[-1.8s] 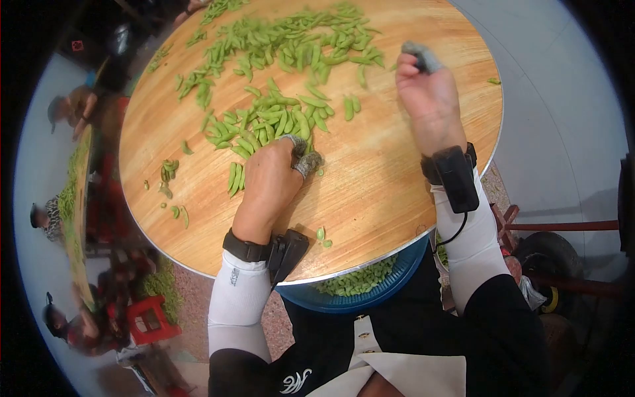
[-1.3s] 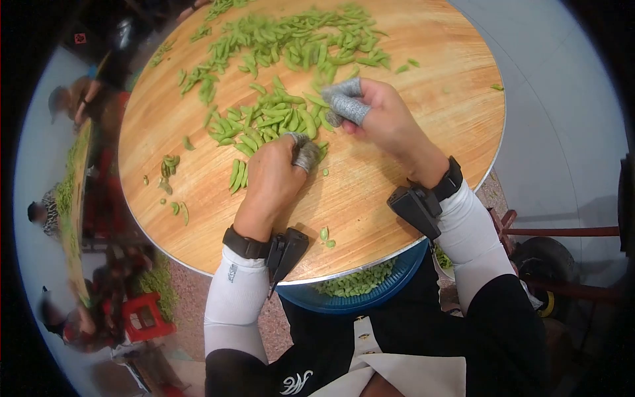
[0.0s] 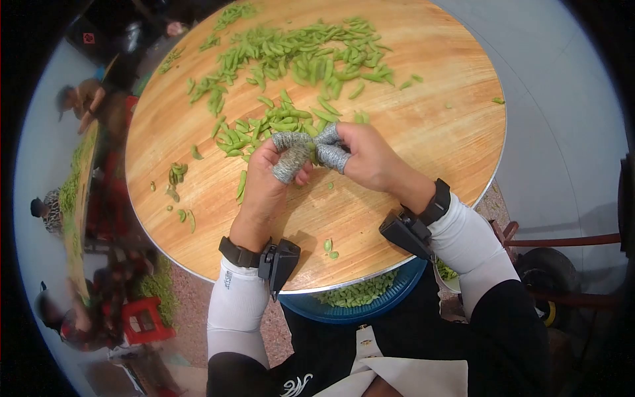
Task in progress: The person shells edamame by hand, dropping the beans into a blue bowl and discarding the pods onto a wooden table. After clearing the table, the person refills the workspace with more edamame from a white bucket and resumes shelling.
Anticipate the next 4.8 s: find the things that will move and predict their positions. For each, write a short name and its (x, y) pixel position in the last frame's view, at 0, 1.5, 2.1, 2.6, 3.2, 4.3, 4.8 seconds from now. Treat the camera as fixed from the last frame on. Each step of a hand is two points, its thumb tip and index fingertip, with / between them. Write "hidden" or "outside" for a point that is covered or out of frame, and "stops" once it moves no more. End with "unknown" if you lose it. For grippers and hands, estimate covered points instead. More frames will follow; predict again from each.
green edamame pod: (312, 151) (313, 140) (315, 145) (315, 141) (308, 133) (309, 149) (315, 148)
left hand: (304, 154)/(304, 142) (305, 152)/(304, 137) (307, 156)/(308, 141) (311, 153)/(315, 158) (301, 146)/(315, 149) (293, 141)/(318, 163) (310, 152)/(311, 154)
right hand: (322, 155)/(321, 152) (327, 139)/(320, 145) (329, 142)/(325, 145) (329, 137)/(327, 141) (329, 132)/(322, 139) (324, 149)/(319, 150) (325, 144)/(324, 146)

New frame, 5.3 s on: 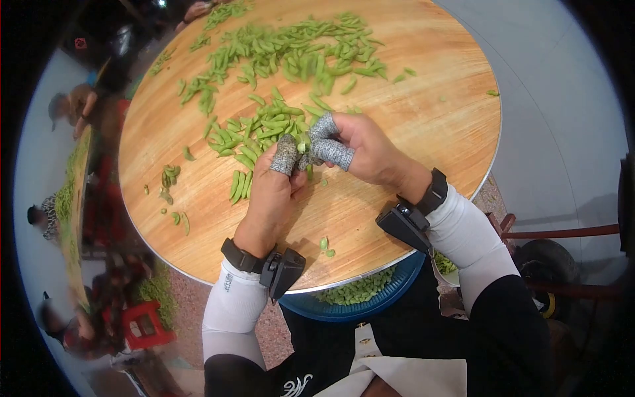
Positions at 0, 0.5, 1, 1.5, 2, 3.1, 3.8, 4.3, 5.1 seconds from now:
green edamame pod: (303, 145) (303, 145) (308, 148) (301, 147) (306, 143) hidden (445, 94) stops
green edamame pod: (310, 173) (310, 173) (310, 173) (310, 173) (310, 173) (310, 173) (293, 141) (299, 148) (301, 152)
left hand: (289, 139)/(303, 151) (295, 141)/(305, 152) (306, 144)/(310, 148) (300, 152)/(302, 148) (302, 156)/(303, 148) (349, 279)/(362, 276) (286, 147)/(292, 146) (293, 155)/(295, 161) (297, 161)/(299, 161)
right hand: (315, 150)/(314, 145) (315, 149)/(316, 148) (315, 150)/(315, 148) (313, 155)/(314, 152) (318, 138)/(317, 144) (418, 65)/(411, 63) (319, 139)/(315, 141) (314, 154)/(313, 155) (314, 156)/(315, 158)

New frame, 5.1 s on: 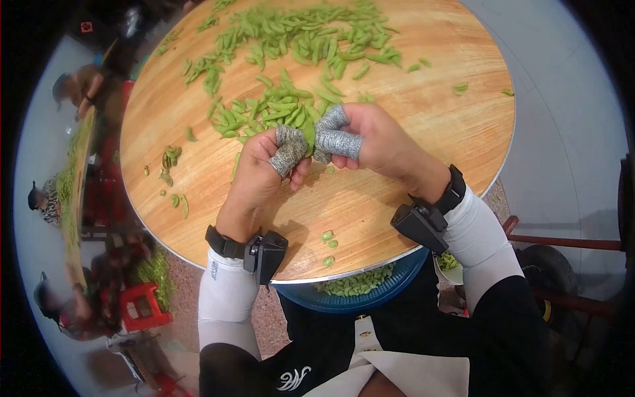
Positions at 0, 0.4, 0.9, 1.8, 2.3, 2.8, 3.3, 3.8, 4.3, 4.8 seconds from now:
left hand: (304, 145)/(306, 146) (306, 145)/(306, 145) (310, 145)/(312, 138) (293, 124)/(301, 131) (299, 131)/(300, 130) (297, 132)/(299, 133) (302, 138)/(301, 141) (306, 145)/(306, 135) (302, 141)/(303, 135) (302, 142)/(302, 136)
right hand: (322, 141)/(323, 144) (317, 139)/(320, 142) (323, 128)/(324, 130) (324, 124)/(320, 127) (323, 135)/(319, 136) (324, 133)/(319, 138) (322, 141)/(319, 146) (326, 145)/(324, 143) (321, 137)/(318, 144) (318, 144)/(317, 147)

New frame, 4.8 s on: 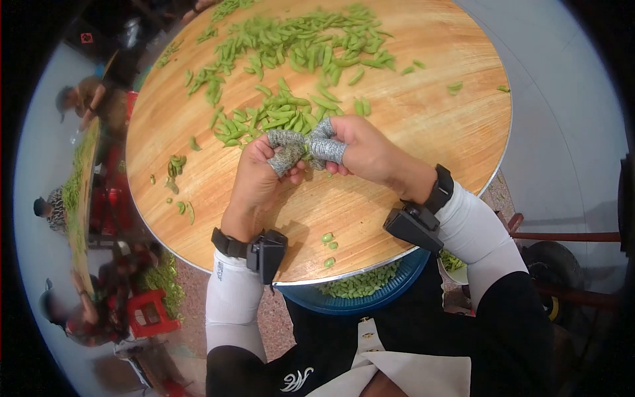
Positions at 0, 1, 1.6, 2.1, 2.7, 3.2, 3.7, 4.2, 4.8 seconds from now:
green edamame pod: (307, 151) hidden (435, 65) stops
green edamame pod: hidden (294, 161) (294, 161) (305, 148) (296, 127) (301, 134) (305, 137) (304, 132) (300, 134)
left hand: (298, 148)/(298, 142) (349, 254)/(354, 240) (305, 176)/(290, 172) (293, 155)/(294, 148) (297, 154)/(294, 144) (297, 165)/(292, 154) (298, 167)/(298, 155) (306, 165)/(297, 147) (279, 143)/(294, 154)
right hand: (314, 149)/(313, 153) (426, 53)/(416, 48) (390, 59)/(377, 59) (325, 123)/(322, 134) (312, 138)/(313, 144) (316, 137)/(314, 144) (321, 141)/(318, 144) (313, 134)/(313, 140) (312, 134)/(312, 140)

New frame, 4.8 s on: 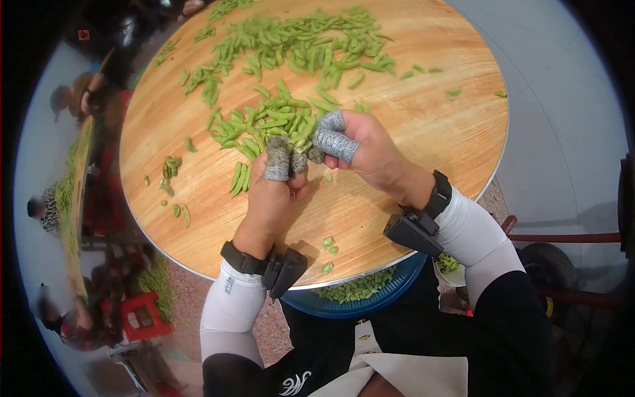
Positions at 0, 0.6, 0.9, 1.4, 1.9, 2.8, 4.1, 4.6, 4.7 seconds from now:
green edamame pod: (306, 137) (310, 148) (308, 151) (310, 142) (308, 147) (309, 153) hidden hidden hidden
left hand: (282, 146)/(297, 157) (301, 149)/(301, 148) (301, 155)/(303, 148) (304, 152)/(302, 144) (296, 148)/(294, 144) (308, 156)/(314, 156) (334, 243)/(342, 230) (336, 189)/(343, 181) (343, 187)/(355, 172)
right hand: (317, 137)/(316, 143) (319, 151)/(318, 155) (318, 148)/(318, 151) (317, 140)/(312, 143) (315, 143)/(310, 147) (318, 152)/(313, 157) (429, 60)/(418, 58) (420, 61)/(409, 57) (420, 62)/(409, 57)

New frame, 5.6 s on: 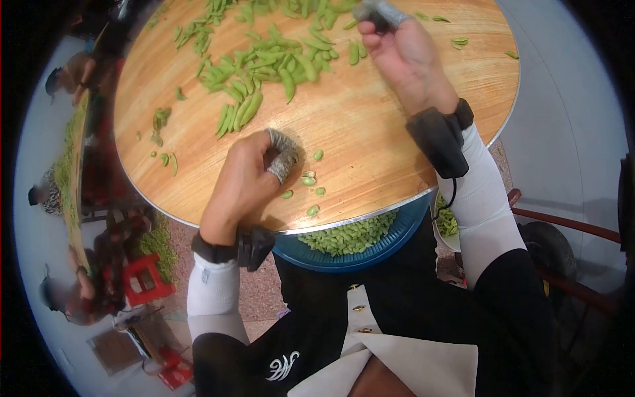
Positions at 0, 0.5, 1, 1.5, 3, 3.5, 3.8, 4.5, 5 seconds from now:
green edamame pod: (288, 84) (288, 84) (288, 84) (288, 84) (275, 72) (283, 72) (289, 72) (300, 69) (290, 71)
shelled green bean: (309, 181) (319, 194) (318, 197) (316, 201) hidden hidden hidden hidden hidden
shelled green bean: (287, 194) (314, 202) (316, 195) (318, 188) hidden hidden hidden hidden hidden
left hand: (289, 163)/(287, 158) (309, 184)/(305, 172) (315, 185)/(319, 168) (302, 175)/(306, 137) (266, 74)/(273, 69) (274, 76)/(279, 74) (278, 80)/(281, 78) (290, 85)/(293, 82) (263, 76)/(280, 99)
right hand: (385, 2)/(375, 4) (386, 3)/(376, 5) (383, 3)/(374, 6) (381, 2)/(372, 5) (308, 50)/(295, 54) (298, 65)/(292, 70) (301, 60)/(297, 69) (307, 56)/(304, 61) unknown

